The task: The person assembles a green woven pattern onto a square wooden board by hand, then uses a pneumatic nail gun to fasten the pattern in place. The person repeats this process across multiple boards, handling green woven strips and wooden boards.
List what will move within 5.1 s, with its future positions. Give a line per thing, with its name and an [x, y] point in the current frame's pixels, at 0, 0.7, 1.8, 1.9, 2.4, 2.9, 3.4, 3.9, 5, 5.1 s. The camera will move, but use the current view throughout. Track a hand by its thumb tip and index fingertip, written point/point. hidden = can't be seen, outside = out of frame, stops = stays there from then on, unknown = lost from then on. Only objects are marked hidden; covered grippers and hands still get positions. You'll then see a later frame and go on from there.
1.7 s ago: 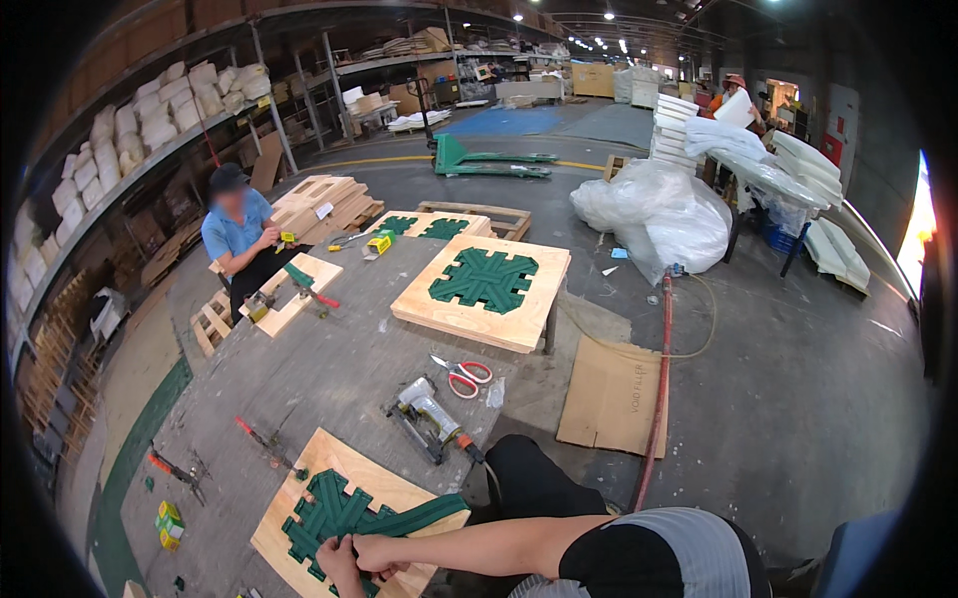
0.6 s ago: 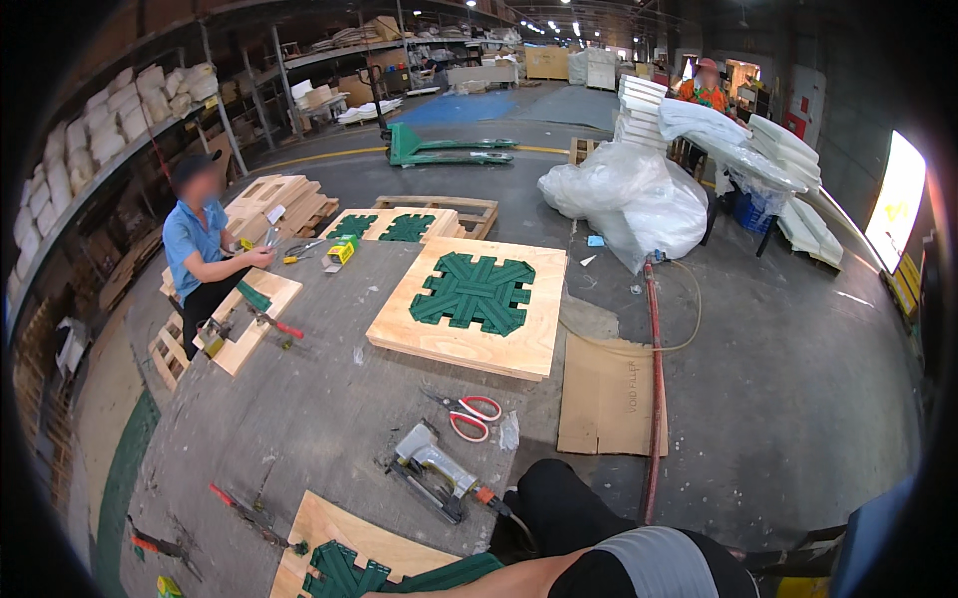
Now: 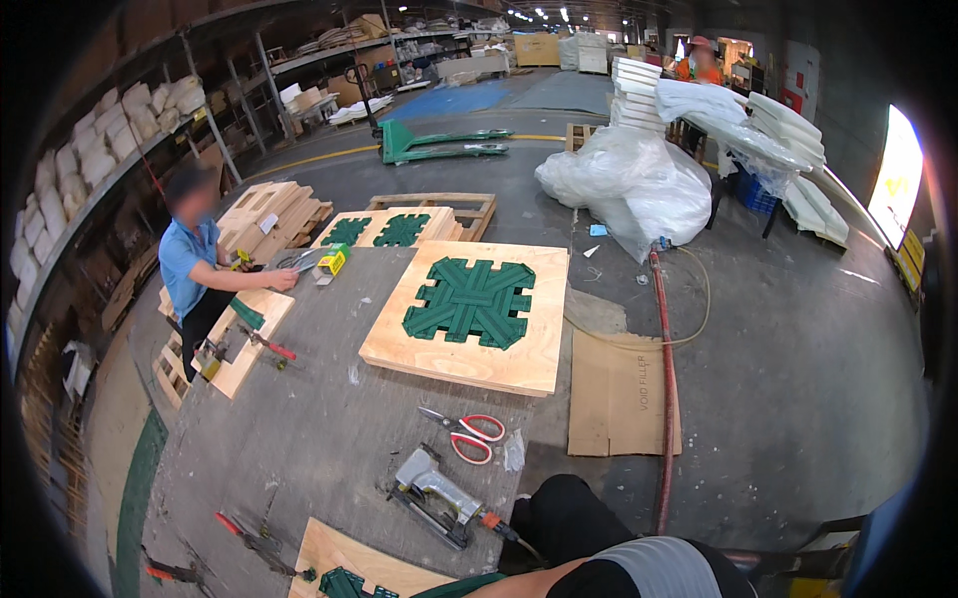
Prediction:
green webbing strap: [457, 588] outside outside outside outside outside outside outside outside outside
right hand: outside outside [501, 593]/[488, 567] [502, 579]/[502, 559] [471, 595]/[476, 582] [481, 577]/[480, 560] [508, 571]/[520, 561] [541, 561]/[551, 553] outside outside

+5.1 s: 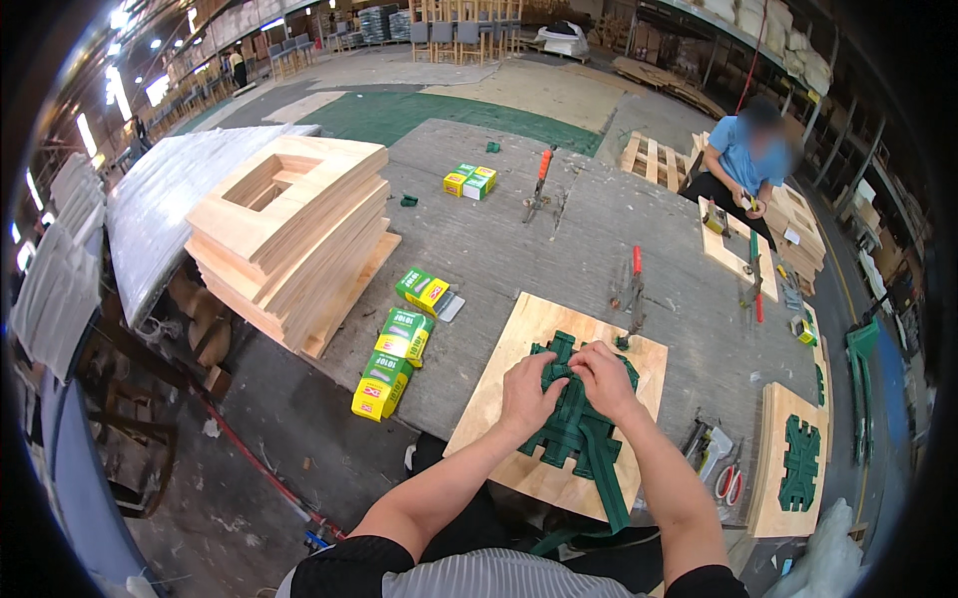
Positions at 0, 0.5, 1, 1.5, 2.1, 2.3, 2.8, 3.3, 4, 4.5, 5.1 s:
pneumatic nail gun: [711, 448] [711, 448] [711, 448] [711, 448] [707, 454] [727, 430] [588, 352] [579, 352] [575, 353] [572, 354] [581, 352]
left hand: [558, 368]/[553, 364] [525, 349]/[526, 334] [548, 363]/[546, 342] [542, 362]/[538, 342] [547, 359]/[543, 340] [544, 361]/[541, 340] [550, 363]/[546, 342] [551, 363]/[546, 342] [544, 361]/[542, 350] stops
right hand: [573, 366]/[573, 360] [551, 331]/[551, 330] [545, 332]/[548, 331] [688, 385]/[687, 386] [703, 456]/[713, 449] [721, 415]/[733, 406] [565, 339]/[570, 333] [556, 342]/[563, 338] [549, 344]/[556, 342] [550, 349]/[556, 343] [556, 344]/[563, 335]

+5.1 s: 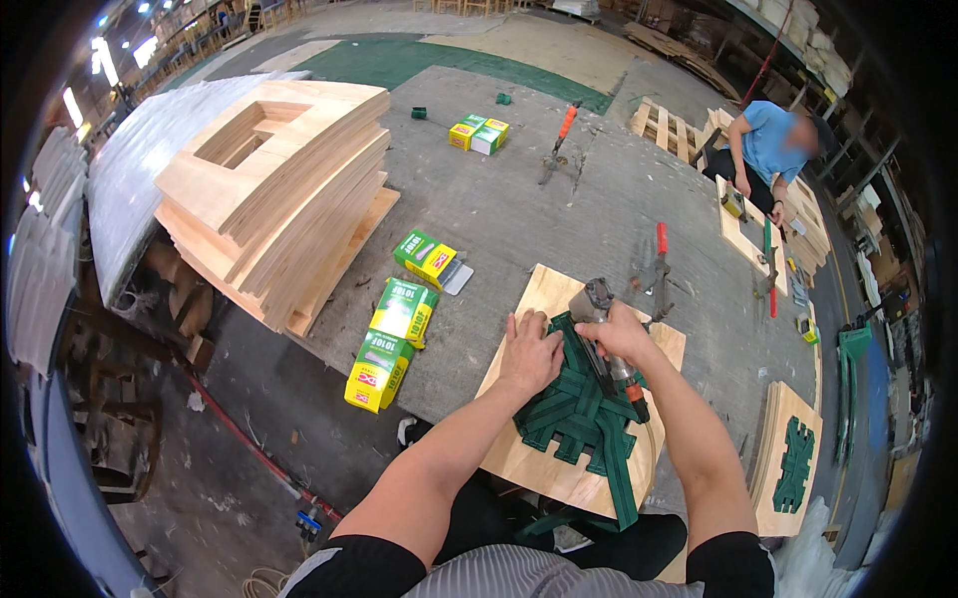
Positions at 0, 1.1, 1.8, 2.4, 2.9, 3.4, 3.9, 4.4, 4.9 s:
green webbing strap: [614, 450] [600, 447] [559, 435] [581, 463] [567, 453] [566, 434] [557, 454] [571, 435] [562, 452]
pneumatic nail gun: [605, 341] [706, 446] stops
square wooden board with green weave: [578, 392] [573, 390] [569, 360] stops
left hand: [560, 345]/[559, 332] [530, 440]/[528, 415] [509, 364]/[505, 339] [582, 484]/[586, 504] [579, 536]/[562, 557] [541, 490]/[576, 451] [530, 471]/[584, 446] [534, 478]/[592, 461] [528, 473]/[584, 463]
right hand: [577, 329]/[583, 318] [658, 464]/[668, 451] [562, 493]/[578, 483] [592, 555]/[577, 554] [586, 458]/[561, 463] [571, 452]/[556, 464] [564, 495]/[548, 508] [574, 500]/[563, 512] [562, 514]/[552, 526]

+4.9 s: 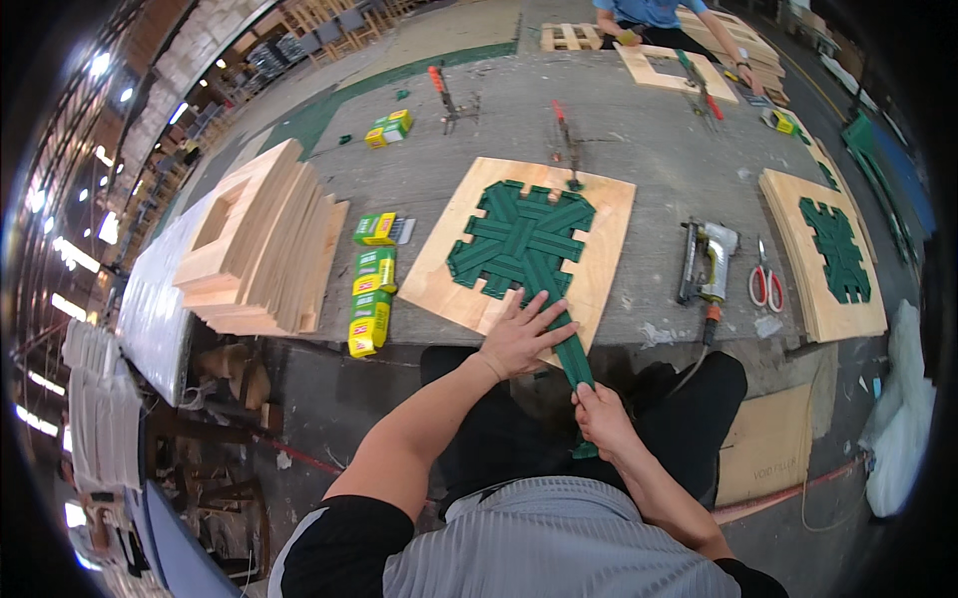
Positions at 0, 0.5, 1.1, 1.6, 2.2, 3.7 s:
pneumatic nail gun: [709, 260] [709, 260] [709, 260] [709, 260] [709, 260] [586, 327]
left hand: [539, 363]/[578, 325] [543, 358]/[578, 327] [547, 393]/[562, 368] [593, 389]/[605, 362] [593, 380]/[604, 364] [595, 368]/[600, 358]
right hand: [579, 384]/[574, 402] [580, 390]/[574, 410] [583, 384]/[580, 400] [580, 385]/[577, 397] [718, 267]/[735, 275] [568, 328]/[574, 324]

